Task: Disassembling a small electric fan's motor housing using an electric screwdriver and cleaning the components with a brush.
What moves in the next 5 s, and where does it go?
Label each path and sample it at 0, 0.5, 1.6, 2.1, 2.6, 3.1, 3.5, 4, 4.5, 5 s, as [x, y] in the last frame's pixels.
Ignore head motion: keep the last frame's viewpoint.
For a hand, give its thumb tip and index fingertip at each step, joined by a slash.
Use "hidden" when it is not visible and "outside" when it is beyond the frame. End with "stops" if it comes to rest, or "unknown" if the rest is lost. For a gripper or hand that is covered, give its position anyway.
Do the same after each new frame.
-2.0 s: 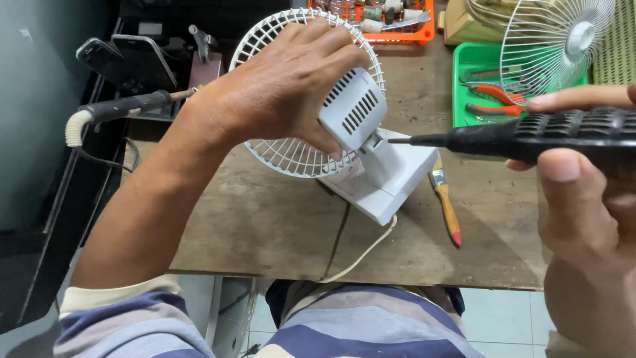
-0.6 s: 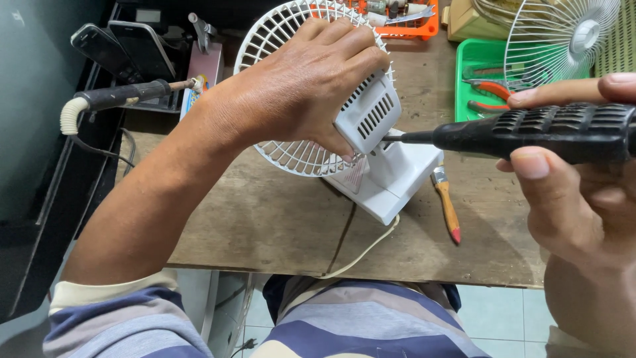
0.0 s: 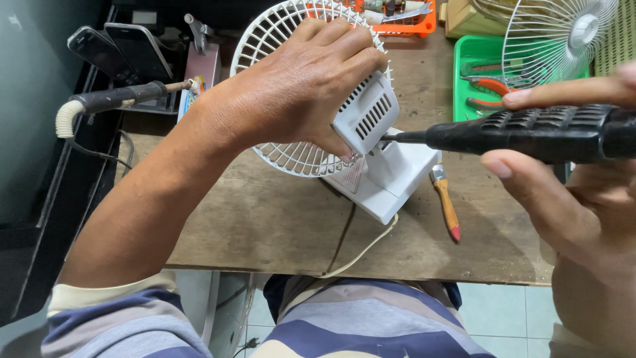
small white desk fan: [328, 111] [329, 112] [329, 113] [322, 110] [321, 93] [331, 83] [322, 78] stops
white vented motor cover: [366, 111] [369, 116] [372, 120] [370, 128] [378, 130] [368, 117] [361, 105] stops
black screwdriver: [519, 134] [528, 154] [532, 165] [541, 183] [500, 182] [493, 177] stops
wooden paintbrush with red tip: [444, 195] [444, 195] [444, 195] [444, 195] [444, 195] [444, 195] [442, 183] [454, 190] [573, 124] [426, 88]
left hand: [342, 168]/[374, 69] [347, 167]/[377, 77] [345, 168]/[376, 86] [333, 168]/[371, 88] [363, 101]/[382, 89] [385, 102]/[407, 86] [430, 279]/[387, 219] [464, 271]/[347, 242] [388, 149]/[333, 85] [384, 145]/[336, 86]
right hand: [498, 157]/[599, 68] [536, 190]/[586, 116] [541, 197]/[586, 152] [575, 212]/[587, 199] [501, 217]/[514, 195] [461, 205]/[471, 198] [441, 203]/[450, 192] [471, 205]/[442, 189] [555, 124]/[544, 100] [392, 111]/[399, 85]

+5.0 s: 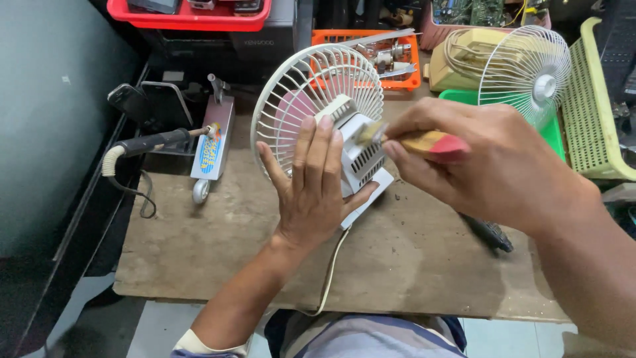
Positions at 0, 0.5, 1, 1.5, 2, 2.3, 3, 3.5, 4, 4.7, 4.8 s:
wooden paintbrush with red tip: [412, 141] [470, 114] [390, 231] [353, 239] [358, 245] [370, 239] [446, 192] [529, 209] [524, 214] [511, 221] [510, 222]
left hand: [382, 185]/[340, 136] [388, 196]/[349, 145] [329, 138]/[337, 116] [338, 147]/[352, 128] [335, 144]/[352, 130] [354, 159]/[354, 131] [353, 156]/[356, 127] [278, 191]/[270, 184] [377, 204]/[350, 148] [366, 194]/[351, 139] [373, 195]/[350, 141]
right hand: [387, 158]/[391, 138] [433, 108]/[436, 103] [382, 240]/[375, 214] [350, 236]/[347, 229] [357, 242]/[352, 232] [373, 249]/[359, 236] [429, 196]/[424, 183] [522, 217]/[520, 204] [542, 223]/[566, 215] [517, 241]/[521, 230] [517, 241]/[518, 231]

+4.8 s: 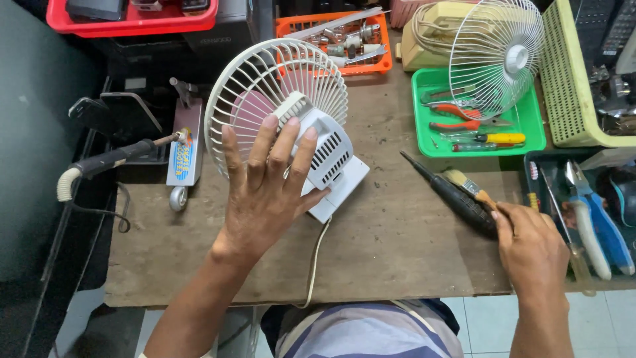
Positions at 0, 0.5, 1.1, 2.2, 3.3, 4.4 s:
white vented motor cover: [326, 149] [326, 149] [314, 139] [310, 135] [322, 146] [324, 147]
black screwdriver: [453, 197] [450, 195] [462, 205] [409, 204] [419, 212] [413, 216]
wooden paintbrush with red tip: [484, 199] [470, 195] stops
left hand: [343, 185]/[311, 134] [308, 140]/[344, 118] [288, 180]/[316, 101] [285, 172]/[317, 89] [294, 182]/[326, 106] [295, 181]/[327, 107]
right hand: [499, 215]/[500, 205] [466, 221]/[482, 201] [470, 218]/[489, 198] [423, 227]/[451, 199] [424, 236]/[440, 202] [444, 248]/[429, 224]

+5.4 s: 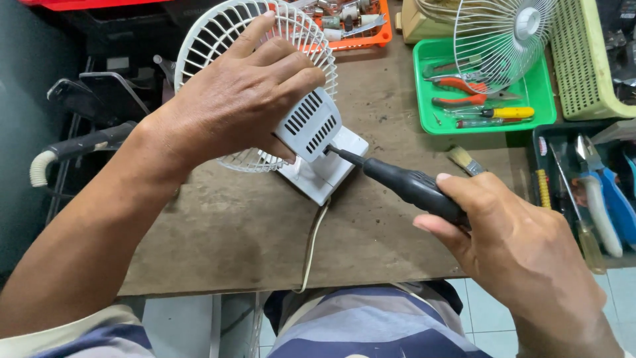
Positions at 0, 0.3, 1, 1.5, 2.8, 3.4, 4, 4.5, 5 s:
white vented motor cover: [309, 124] [306, 121] [308, 124] [314, 129] [320, 131] stops
black screwdriver: [402, 183] [407, 185] [404, 185] [406, 192] [406, 192] [409, 193] [406, 192] [406, 196] [394, 195]
left hand: [283, 166]/[307, 82] [283, 163]/[304, 78] [285, 166]/[308, 80] [285, 167]/[314, 83] [291, 168]/[324, 92] stops
right hand: [424, 223]/[447, 179] [459, 216]/[431, 199] [420, 225]/[425, 189] [414, 234]/[439, 182] [426, 232]/[433, 182] [437, 223]/[411, 214] [414, 232]/[431, 179] [442, 220]/[414, 213] [402, 223]/[405, 190]

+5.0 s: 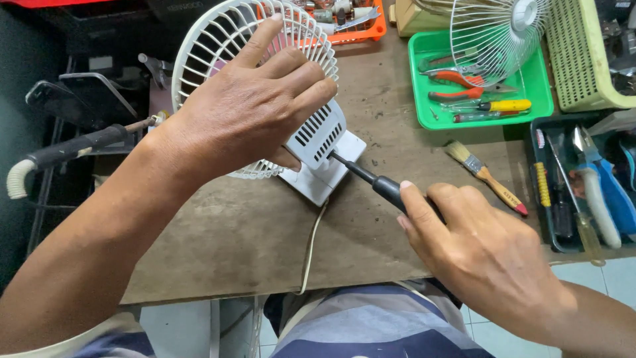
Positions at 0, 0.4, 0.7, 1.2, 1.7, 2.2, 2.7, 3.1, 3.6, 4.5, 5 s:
small white desk fan: [270, 106] [270, 104] [271, 103] [265, 99] stops
white vented motor cover: [316, 132] [317, 131] [321, 133] [323, 133] [323, 133] [307, 126] [391, 115] [387, 127] [383, 137] [385, 144] [374, 160]
black screwdriver: [396, 193] [404, 189] [438, 175] [433, 171] [433, 186] stops
left hand: [288, 168]/[319, 88] [287, 167]/[327, 88] [297, 171]/[332, 87] [293, 126]/[336, 106] [309, 197]/[299, 197] [320, 181]/[301, 165] [356, 182]/[343, 162] [372, 182]/[355, 159] [366, 182]/[363, 166] [384, 187]/[382, 176] [381, 201]/[386, 193]
right hand: [402, 220]/[405, 187] [434, 205]/[417, 192] [439, 193]/[447, 167] [436, 184]/[446, 166] [328, 180]/[360, 98] [318, 177]/[342, 95] [404, 145]/[390, 111] [418, 147]/[374, 149] [426, 148]/[378, 161] [423, 161]/[385, 170] [411, 166]/[376, 183]

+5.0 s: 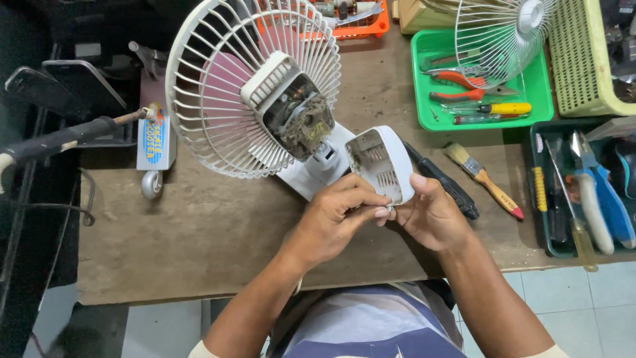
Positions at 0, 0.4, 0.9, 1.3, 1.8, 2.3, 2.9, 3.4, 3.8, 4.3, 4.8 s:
small white desk fan: [265, 95] [265, 95] [268, 95] [249, 86] [237, 86] stops
white vented motor cover: [381, 166] [415, 140] [435, 135] [433, 137] [395, 158] [365, 135] [370, 135] [330, 204] [330, 206] [326, 186] [360, 111]
black screwdriver: [437, 179] [437, 179] [437, 179] [437, 179] [437, 179] [437, 179] [437, 179] [432, 173] [459, 180] [466, 183] [466, 183]
wooden paintbrush with red tip: [483, 179] [483, 179] [483, 179] [483, 179] [483, 179] [485, 182] [484, 175] [461, 169] [492, 181] [508, 191] [498, 73]
left hand: [386, 208]/[392, 201] [373, 187]/[376, 184] [337, 177]/[347, 160] [302, 186]/[318, 167] [351, 153]/[381, 144] [333, 111]/[361, 91] [339, 103]/[370, 92] [308, 171]/[344, 160] [312, 176]/[345, 172] [306, 153]/[345, 167] [327, 78]/[381, 89]
right hand: [416, 172]/[379, 189] [447, 152]/[405, 157] [470, 147]/[423, 147] [476, 143]/[420, 151] [435, 149]/[382, 174] [490, 181]/[496, 179] [492, 168]/[484, 159] [437, 197]/[447, 168] [470, 202]/[477, 175] [494, 189]/[490, 175] [490, 55]/[496, 49]

